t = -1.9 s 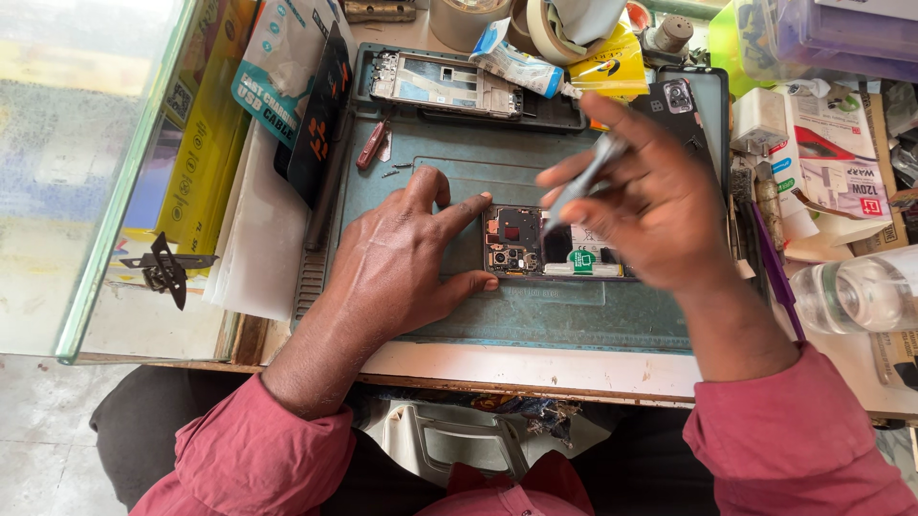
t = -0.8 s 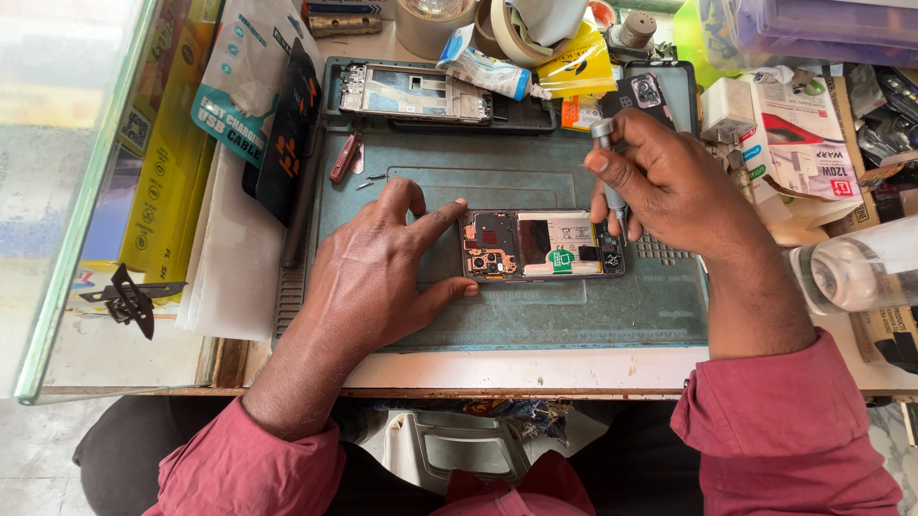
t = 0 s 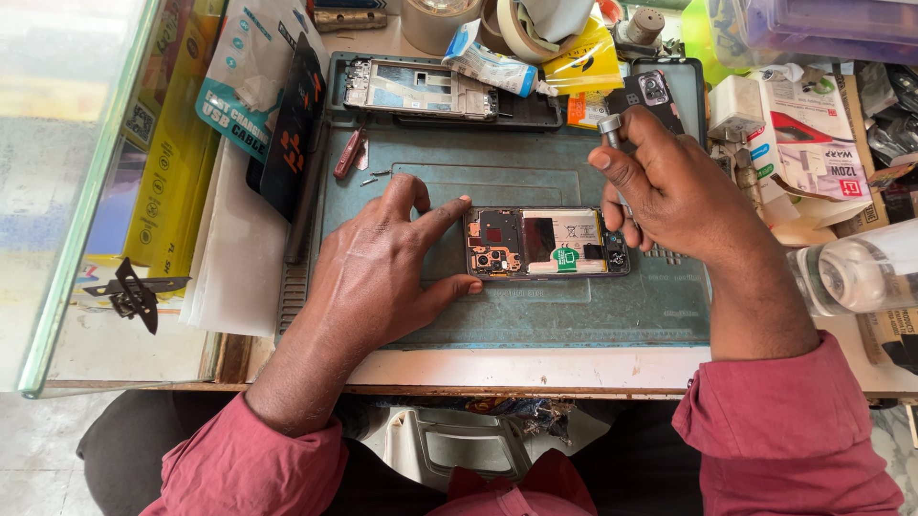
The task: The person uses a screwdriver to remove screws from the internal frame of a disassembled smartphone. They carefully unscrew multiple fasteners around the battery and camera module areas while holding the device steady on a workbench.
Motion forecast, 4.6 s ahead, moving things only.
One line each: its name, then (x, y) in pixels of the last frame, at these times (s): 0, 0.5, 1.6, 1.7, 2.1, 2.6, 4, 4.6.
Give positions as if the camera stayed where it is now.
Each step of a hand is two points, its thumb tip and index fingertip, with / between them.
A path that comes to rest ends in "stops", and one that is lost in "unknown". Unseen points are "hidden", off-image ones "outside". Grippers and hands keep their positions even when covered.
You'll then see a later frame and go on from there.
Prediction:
grey metal precision screwdriver: (620, 176) (617, 182) (497, 231) (495, 234) (495, 242) (485, 248) (488, 241) (486, 235)
left hand: (475, 292)/(465, 200) (474, 293)/(464, 201) (468, 296)/(459, 204) (467, 294)/(459, 203) (467, 294)/(457, 204) (466, 291)/(446, 217) (469, 291)/(455, 201) (468, 290)/(454, 200)
right hand: (597, 156)/(611, 164) (599, 156)/(606, 163) (493, 255)/(489, 185) (491, 255)/(488, 189) (488, 270)/(487, 209) (475, 275)/(457, 209) (519, 224)/(460, 199) (493, 253)/(469, 197)

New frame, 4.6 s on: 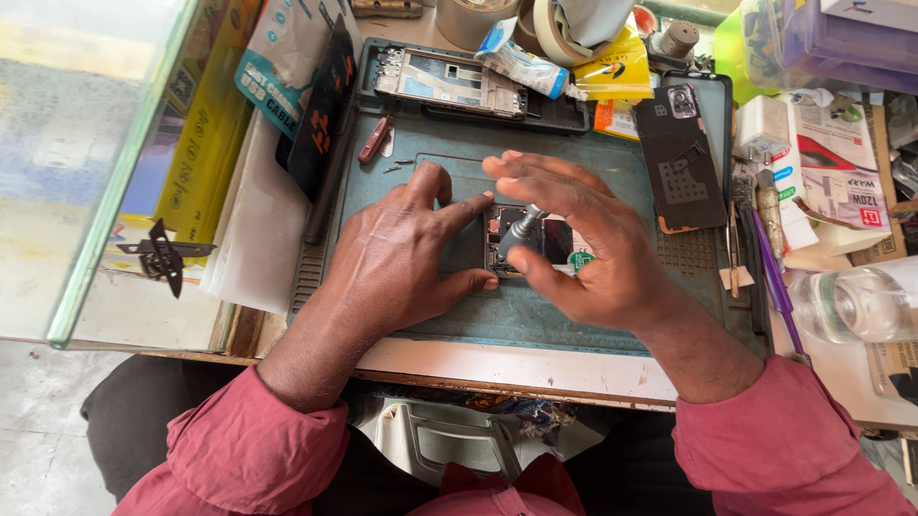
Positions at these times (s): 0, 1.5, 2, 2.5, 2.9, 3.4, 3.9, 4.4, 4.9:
grey metal precision screwdriver: (519, 234) (595, 182) (630, 202) (637, 200) (646, 191) (645, 255) (635, 252) (664, 240) (675, 231)
right hand: (523, 252)/(508, 193) (583, 201)/(584, 172) (620, 204)/(609, 197) (623, 205)/(622, 198) (632, 194)/(636, 196) (609, 306)/(601, 277) (598, 292)/(600, 270) (627, 266)/(625, 242) (639, 251)/(651, 246)

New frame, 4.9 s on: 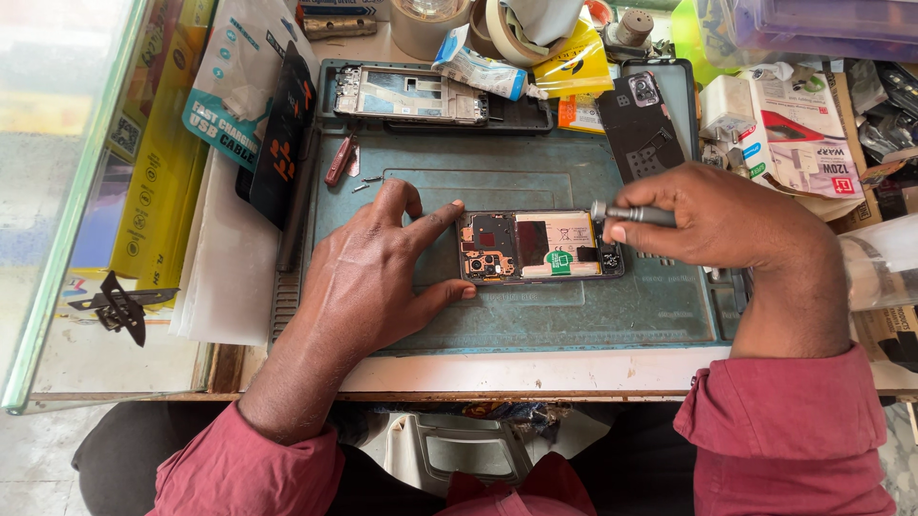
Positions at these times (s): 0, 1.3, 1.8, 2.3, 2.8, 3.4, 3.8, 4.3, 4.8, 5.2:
grey metal precision screwdriver: (645, 216) (509, 216) (500, 229) (495, 232) (497, 220) (499, 218) (497, 222) (499, 221) (499, 222) (504, 208)
left hand: (468, 298)/(457, 207) (466, 299)/(456, 212) (465, 299)/(455, 211) (464, 298)/(447, 224) (466, 297)/(455, 210) stops
right hand: (611, 241)/(624, 233) (498, 234)/(495, 175) (485, 262)/(484, 196) (491, 250)/(469, 187) (517, 224)/(473, 162) (506, 236)/(482, 168) (536, 223)/(470, 167) (542, 222)/(478, 160) (540, 221)/(478, 169) (492, 228)/(490, 140)

